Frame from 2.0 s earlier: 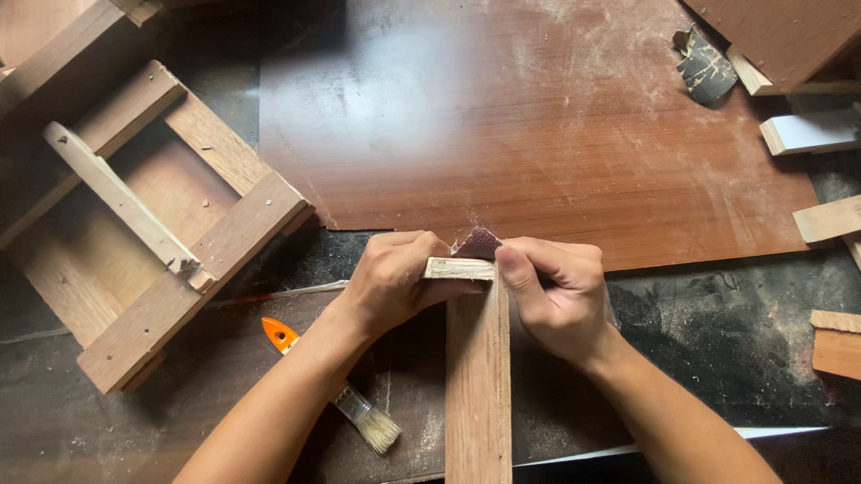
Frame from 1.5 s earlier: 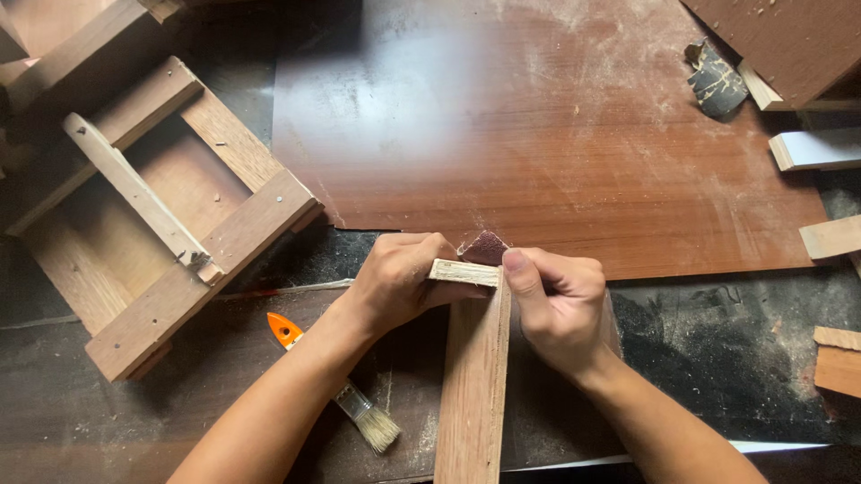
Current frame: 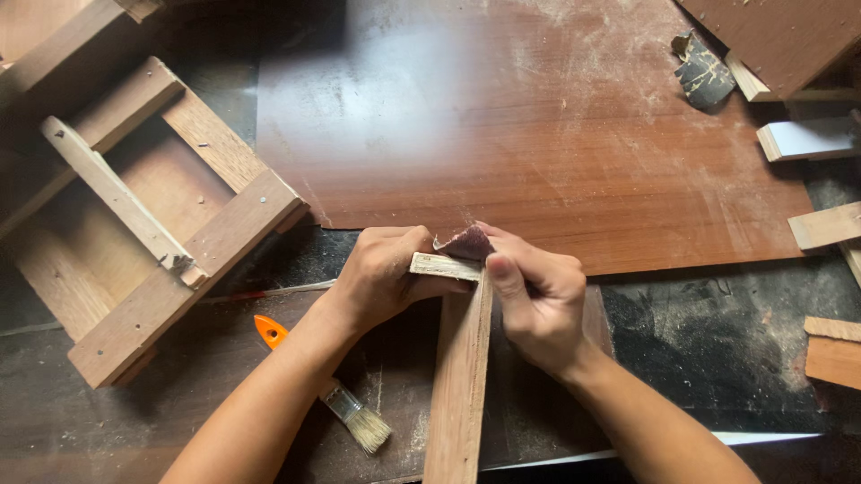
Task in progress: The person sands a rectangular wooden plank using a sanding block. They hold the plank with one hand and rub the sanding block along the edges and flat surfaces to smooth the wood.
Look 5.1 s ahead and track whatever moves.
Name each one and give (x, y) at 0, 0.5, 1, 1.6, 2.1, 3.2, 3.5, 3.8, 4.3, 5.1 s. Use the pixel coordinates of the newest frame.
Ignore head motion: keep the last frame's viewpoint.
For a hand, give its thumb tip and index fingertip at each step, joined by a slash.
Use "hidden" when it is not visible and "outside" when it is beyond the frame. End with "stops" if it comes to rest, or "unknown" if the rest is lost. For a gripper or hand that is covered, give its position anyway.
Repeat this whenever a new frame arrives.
wooden plank with plywood end blocks: (457, 382) (448, 385) (450, 383) (443, 384) (445, 386) (464, 384) (458, 386) (461, 387) (456, 391) (449, 397)
maroon sandpaper piece: (467, 243) (467, 250) (470, 244) (472, 245) (509, 239) (496, 279) (496, 293) (500, 278) (501, 292) (498, 309)
left hand: (460, 283)/(421, 266) (463, 288)/(429, 265) (460, 285)/(441, 260) (461, 285)/(423, 263) (459, 293)/(436, 273) (467, 300)/(448, 278) (464, 301)/(446, 276) (467, 299)/(452, 277) (467, 304)/(448, 280) (469, 318)/(443, 290)
right hand: (493, 266)/(470, 257) (482, 273)/(472, 254) (491, 263)/(498, 284) (495, 259)/(498, 281) (532, 226)/(491, 227) (497, 241)/(486, 276) (500, 262)/(488, 281) (494, 234)/(478, 268) (496, 245)/(485, 275) (504, 298)/(498, 288)

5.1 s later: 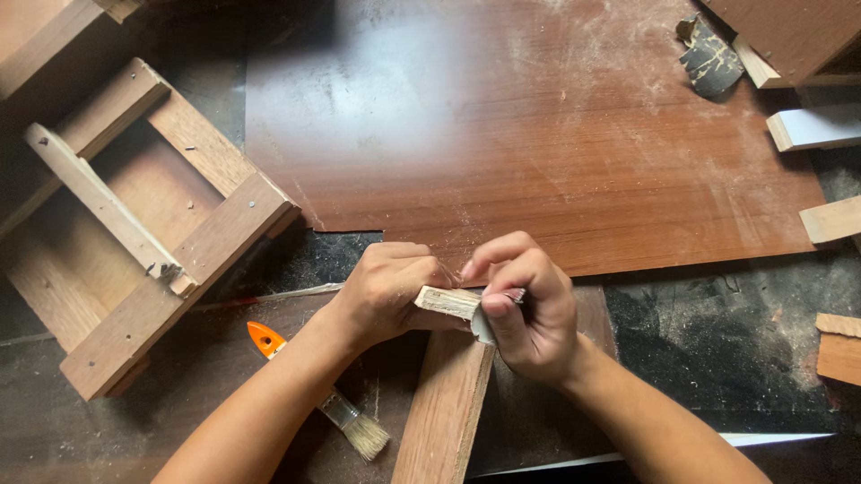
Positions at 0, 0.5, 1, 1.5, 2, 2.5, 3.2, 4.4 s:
wooden plank with plywood end blocks: (443, 406) (440, 407) (449, 406) (444, 409) (441, 408) (436, 412) (435, 412) (423, 414)
maroon sandpaper piece: (490, 317) (473, 325) (498, 303) (481, 334) (481, 334) (508, 290) (482, 313) (491, 297)
left hand: (463, 324)/(436, 296) (458, 311)/(427, 294) (470, 323)/(438, 296) (464, 321)/(427, 301) (462, 326)/(428, 300) (460, 327)/(440, 298) (460, 333)/(439, 299) (459, 344)/(436, 303)
right hand: (494, 307)/(491, 295) (479, 294)/(477, 299) (472, 257)/(470, 280) (474, 298)/(481, 308) (471, 320)/(477, 315) (492, 238)/(468, 280) (488, 274)/(483, 298) (489, 316)/(499, 317)

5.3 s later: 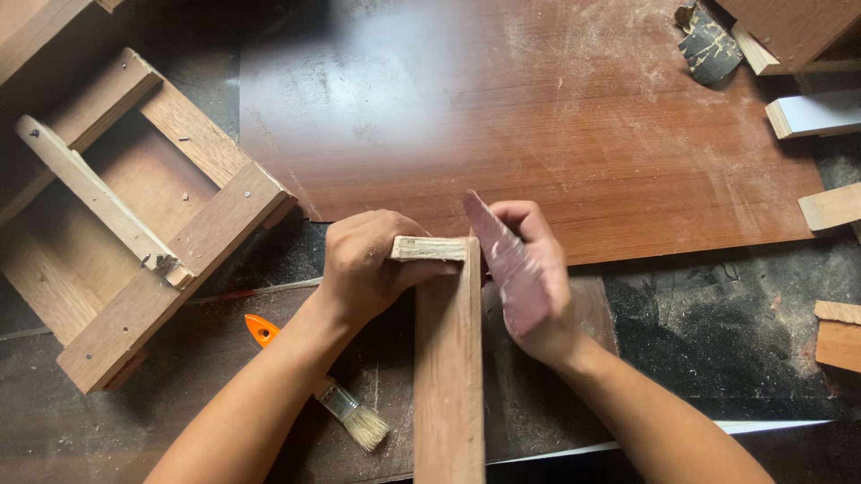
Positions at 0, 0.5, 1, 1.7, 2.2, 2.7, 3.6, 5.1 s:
wooden plank with plywood end blocks: (449, 374) (472, 373) (486, 352) (500, 359) (497, 364) (494, 363) (478, 372) (466, 371)
maroon sandpaper piece: (509, 266) (503, 230) (508, 260) (531, 230) (478, 246) (474, 237) (497, 222) (496, 320)
left hand: (451, 263)/(420, 245) (452, 253)/(414, 241) (426, 217)/(399, 208) (436, 221)/(409, 206) (431, 217)/(418, 195) (428, 216)/(413, 195) (436, 223)/(423, 199) (428, 225)/(411, 203)
right hand: (499, 252)/(484, 232) (505, 244)/(496, 261) (492, 277)/(470, 266) (514, 239)/(494, 208) (490, 281)/(479, 235) (487, 270)/(471, 220) (516, 217)/(501, 185) (496, 359)/(478, 303)

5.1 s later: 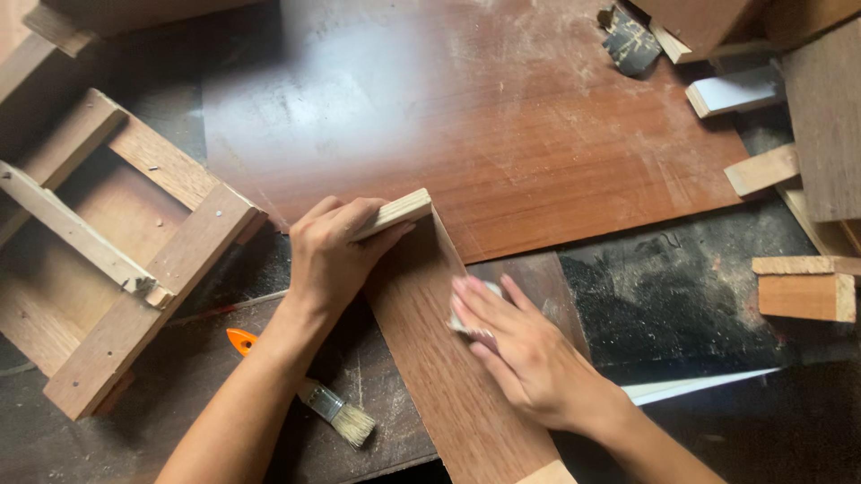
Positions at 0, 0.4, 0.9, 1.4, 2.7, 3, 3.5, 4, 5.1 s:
wooden plank with plywood end blocks: (451, 360) (480, 309) (557, 259) (543, 241) (556, 254) (543, 256) (542, 266) (538, 264) (537, 255)
maroon sandpaper piece: (474, 308) (594, 229) (551, 240) (513, 214) (461, 220) (559, 202) (598, 202) (581, 199) (541, 199)
left hand: (402, 226)/(384, 206) (368, 199)/(346, 164) (435, 290)/(417, 200) (439, 303)/(415, 227) (432, 294)/(417, 235) (428, 296)/(412, 236) (422, 301)/(410, 245) (426, 302)/(415, 245) (426, 299)/(410, 238)
right hand: (477, 344)/(456, 295) (596, 245)/(573, 218) (552, 268)/(548, 235) (516, 244)/(504, 213) (452, 260)/(442, 219) (538, 222)/(531, 190) (584, 210)/(574, 193) (558, 215)/(557, 193) (535, 220)/(525, 193)

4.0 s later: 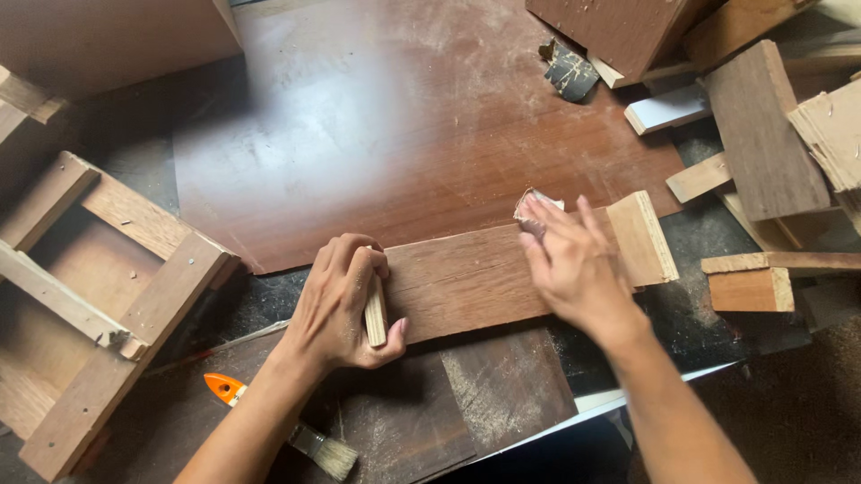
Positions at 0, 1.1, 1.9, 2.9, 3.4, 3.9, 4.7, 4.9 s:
wooden plank with plywood end blocks: (500, 276) (497, 268) (504, 265) (510, 273) (500, 267) (463, 290) (461, 311) (454, 303)
maroon sandpaper piece: (537, 210) (500, 213) (419, 235) (408, 240) (527, 211) (509, 244) (532, 201) (501, 199)
left hand: (397, 323)/(380, 269) (397, 320)/(375, 263) (394, 318)/(374, 262) (398, 321)/(381, 264) (383, 312)/(370, 254) (337, 250)/(338, 249) (416, 340)/(420, 286) (406, 281)/(388, 262)
right hand: (515, 227)/(515, 206) (495, 233)/(485, 209) (412, 265)/(405, 237) (415, 275)/(396, 246) (528, 233)/(513, 212) (501, 286)/(496, 249) (515, 204)/(517, 205) (483, 204)/(487, 200)

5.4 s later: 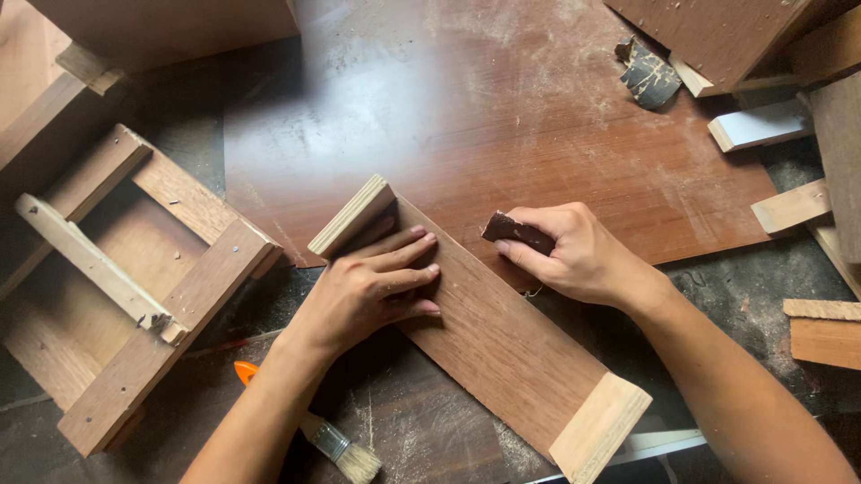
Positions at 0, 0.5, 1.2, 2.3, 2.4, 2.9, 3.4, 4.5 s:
wooden plank with plywood end blocks: (479, 327) (477, 321) (473, 325) (466, 332) (465, 332) (460, 333) (454, 337) (454, 338)
maroon sandpaper piece: (518, 234) (464, 234) (472, 256) (473, 262) (497, 289) (483, 277) (506, 299) (464, 264)
left hand: (432, 313)/(434, 272) (454, 333)/(417, 217) (456, 332)/(415, 213) (456, 341)/(417, 215) (458, 339)/(418, 213) (452, 340)/(415, 215) stops
right hand: (501, 248)/(498, 231) (479, 245)/(465, 230) (490, 271)/(470, 253) (490, 281)/(472, 250) (502, 311)/(491, 281) (491, 298)/(479, 272) (518, 313)/(516, 303) (480, 290)/(470, 275)

